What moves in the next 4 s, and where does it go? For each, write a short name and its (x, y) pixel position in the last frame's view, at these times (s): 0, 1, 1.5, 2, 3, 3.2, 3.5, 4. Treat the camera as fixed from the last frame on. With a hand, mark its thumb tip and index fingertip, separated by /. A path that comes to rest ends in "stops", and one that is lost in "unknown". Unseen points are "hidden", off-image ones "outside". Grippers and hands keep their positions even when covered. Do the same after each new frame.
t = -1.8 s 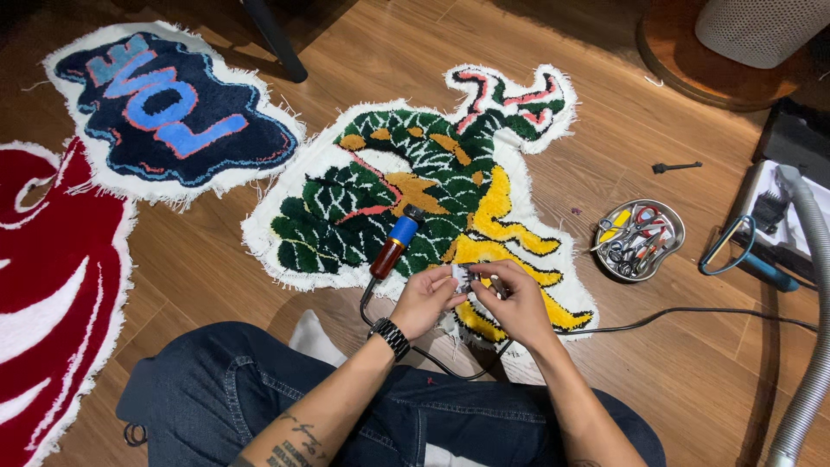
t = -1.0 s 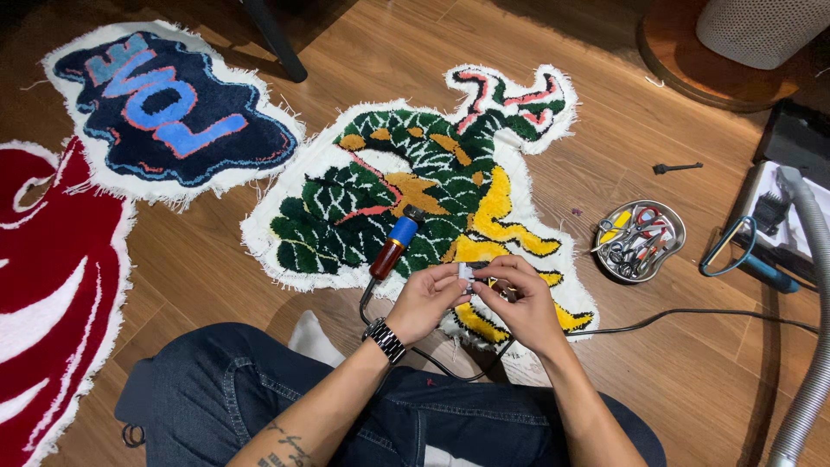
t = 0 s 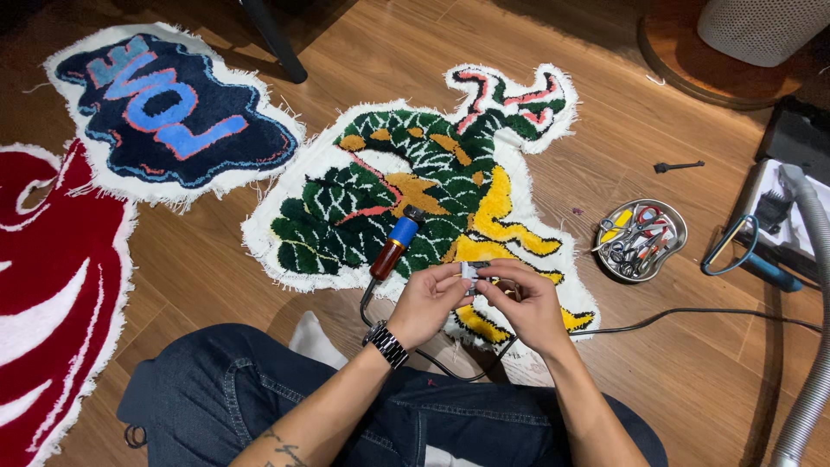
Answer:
right hand: (483, 285)/(483, 271) (480, 287)/(477, 274) (478, 289)/(476, 276) (480, 291)/(478, 280) (493, 270)/(489, 262) (492, 295)/(502, 276) (505, 284)/(506, 281) (495, 276)/(494, 273)

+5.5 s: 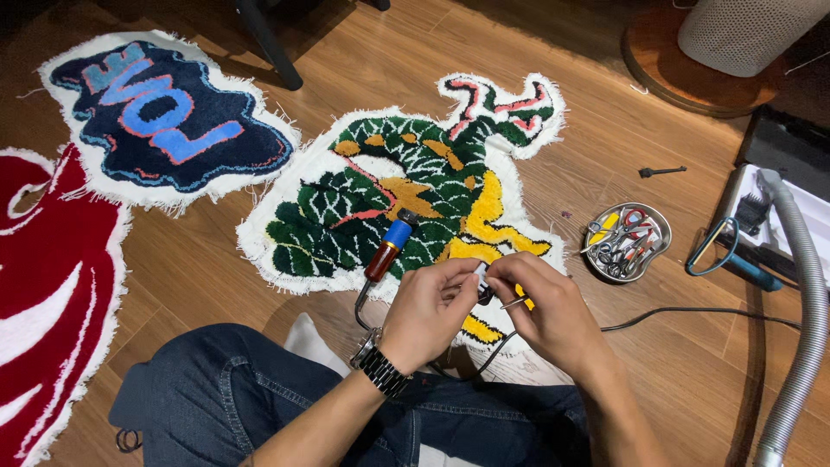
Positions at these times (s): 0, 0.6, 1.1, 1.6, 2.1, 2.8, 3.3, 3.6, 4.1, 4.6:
white plastic blade guide: (481, 271) (482, 267) (491, 261) (485, 255) (481, 256) (476, 276) (476, 282) (483, 281) (476, 277) (477, 273)
thin metal scissors: (515, 301) (519, 290) (530, 286) hidden hidden (557, 272) (544, 276) (546, 283) (545, 293) (550, 292)
left hand: (474, 275)/(478, 264) (476, 271)/(480, 255) (481, 268)/(490, 248) (469, 261)/(486, 241) (471, 263)/(483, 238) (470, 275)/(483, 254) (471, 284)/(475, 273) (483, 285)/(483, 273) (476, 277)/(473, 271) (473, 273)/(478, 254)
right hand: (491, 280)/(486, 278) (493, 274)/(486, 269) (500, 268)/(497, 265) (493, 268)/(500, 254) (496, 275)/(495, 251) (509, 315)/(484, 295) (492, 299)/(488, 293) (498, 293)/(496, 289) (493, 292)/(496, 282) (494, 292)/(491, 260)

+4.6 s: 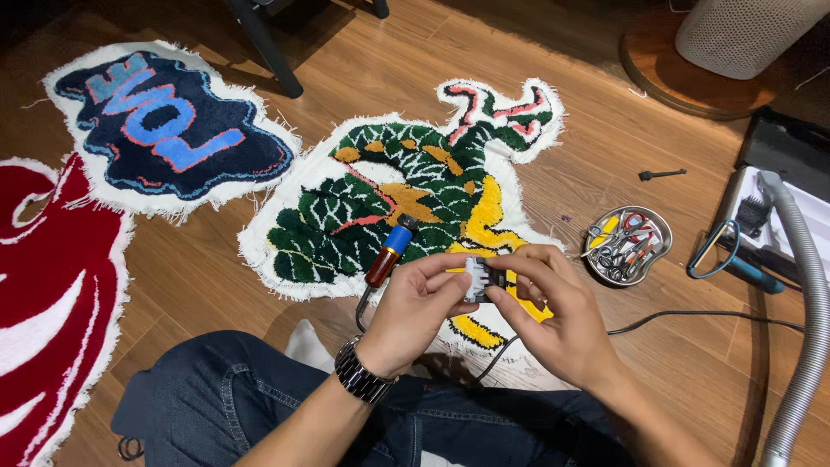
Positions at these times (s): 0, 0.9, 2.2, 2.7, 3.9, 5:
white plastic blade guide: (476, 278) (492, 277) (510, 267) (513, 265) hidden (438, 313)
small dark metal clipper blade: (492, 278) (505, 278) (492, 269) (495, 269) (483, 299) hidden
thin metal scissors: (549, 296) (559, 293) (553, 296) (548, 291) hidden (493, 341)
left hand: (472, 277)/(478, 259) (486, 289)/(497, 267) (486, 293)/(490, 256) (497, 291)/(496, 267) (414, 310)/(415, 301) (422, 313)/(424, 304)
right hand: (493, 296)/(490, 265) (501, 288)/(498, 267) (509, 286)/(512, 269) (511, 275)/(515, 268) (474, 308)/(478, 304) (432, 322)/(432, 308)

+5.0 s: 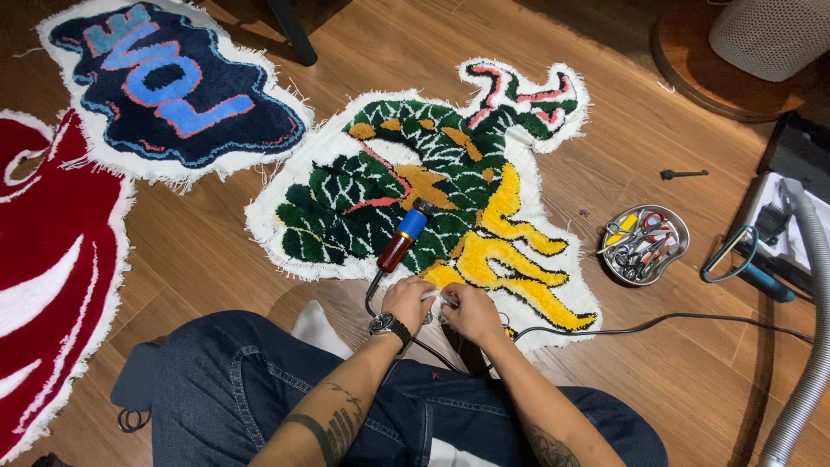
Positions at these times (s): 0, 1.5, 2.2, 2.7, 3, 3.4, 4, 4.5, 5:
white plastic blade guide: (449, 300) (471, 259) (472, 274) (487, 267) (475, 274) (471, 269) (469, 279) (466, 284) (468, 288)
white plastic blade guide: (431, 296) (463, 253) (468, 271) (460, 267) (459, 278) (451, 266) (459, 280) (462, 285) (464, 289)
thin metal scissors: (503, 331) (549, 279) (530, 303) hidden hidden hidden (528, 317) hidden hidden
left hand: (431, 299)/(434, 290) (456, 261)/(463, 247) (465, 283)/(474, 267) (456, 283)/(466, 263) (452, 278)/(457, 249) (448, 269)/(452, 251) (456, 282)/(463, 262) (457, 284)/(465, 264) (458, 288)/(469, 267)
right hand: (442, 308)/(442, 294) (475, 272)/(484, 253) (478, 278)/(479, 264) (494, 277)/(493, 259) (483, 279)/(484, 263) (480, 274)/(480, 260) (476, 287)/(475, 272) (473, 296)/(474, 277) (472, 297)/(472, 286)

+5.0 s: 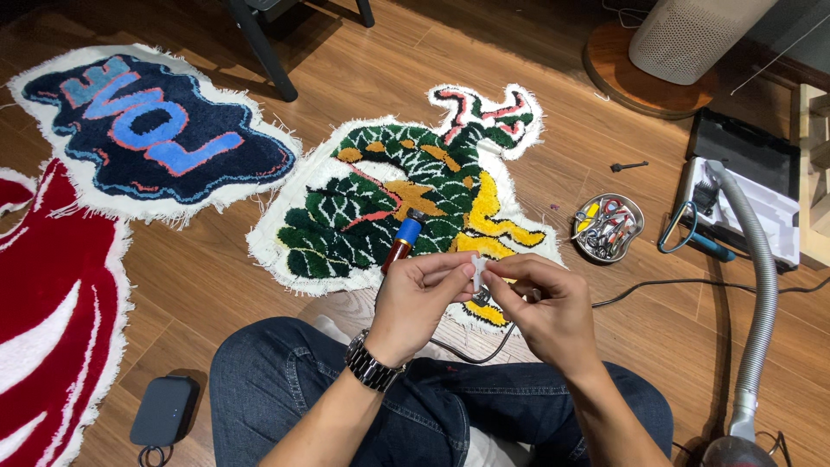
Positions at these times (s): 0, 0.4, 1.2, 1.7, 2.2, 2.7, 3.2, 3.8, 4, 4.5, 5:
white plastic blade guide: (481, 270) (482, 269) (485, 270) (483, 271) (492, 273) (497, 282) (497, 282) (503, 276) (493, 273) (490, 268) (486, 270)
white plastic blade guide: (476, 272) (477, 271) (479, 273) (476, 273) (484, 270) (489, 282) (491, 282) (476, 266) stops
left hand: (472, 271)/(477, 254) (474, 269)/(475, 253) (477, 273)/(479, 257) (473, 269)/(476, 254) (484, 281)/(486, 257) (483, 287)/(485, 267) (484, 287)/(489, 275) (476, 282)/(470, 252) (477, 281)/(475, 260) (484, 283)/(486, 266) (484, 284)/(482, 253)
right hand: (485, 277)/(484, 267) (492, 279)/(490, 264) (491, 282)/(490, 267) (493, 286)/(490, 267) (492, 291)/(496, 263) (497, 292)/(499, 279) (499, 296)/(503, 281) (503, 286)/(504, 271) (496, 288)/(500, 272) (496, 287)/(496, 270) (492, 285)/(489, 269)

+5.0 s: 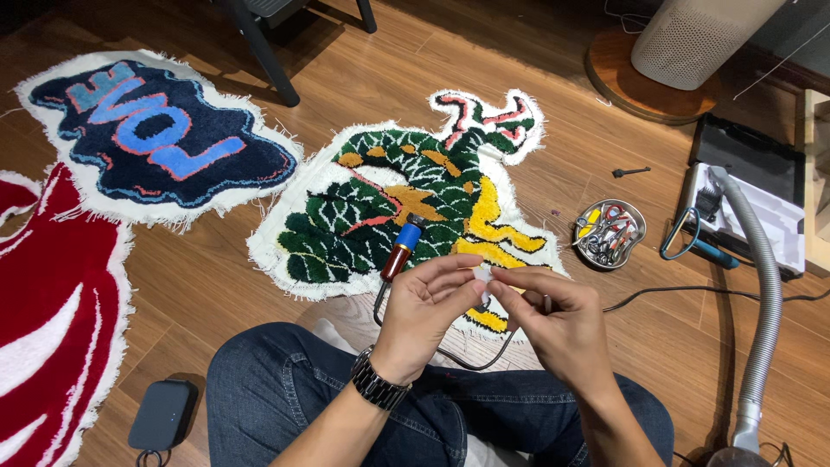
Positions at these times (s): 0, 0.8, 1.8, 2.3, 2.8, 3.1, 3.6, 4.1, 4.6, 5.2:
small dark metal clipper blade: hidden hidden (458, 286) (472, 271) (483, 270) (489, 268) (490, 273) stops
thin metal scissors: (546, 306) (524, 303) (525, 308) hidden hidden hidden hidden hidden hidden hidden
left hand: (483, 290)/(482, 259) (436, 296)/(433, 281) (458, 298)/(451, 279) (472, 279)/(479, 259) (475, 277)/(482, 259) (479, 275)/(485, 258) (478, 279)/(481, 263) stops
right hand: (491, 291)/(489, 275) (490, 274)/(489, 270) (494, 280)/(491, 274) (493, 277)/(492, 267) (486, 281)/(489, 269) (491, 283)/(492, 274) (494, 281)/(493, 271) (497, 282)/(497, 271) (501, 290)/(500, 272) (498, 290)/(496, 274)

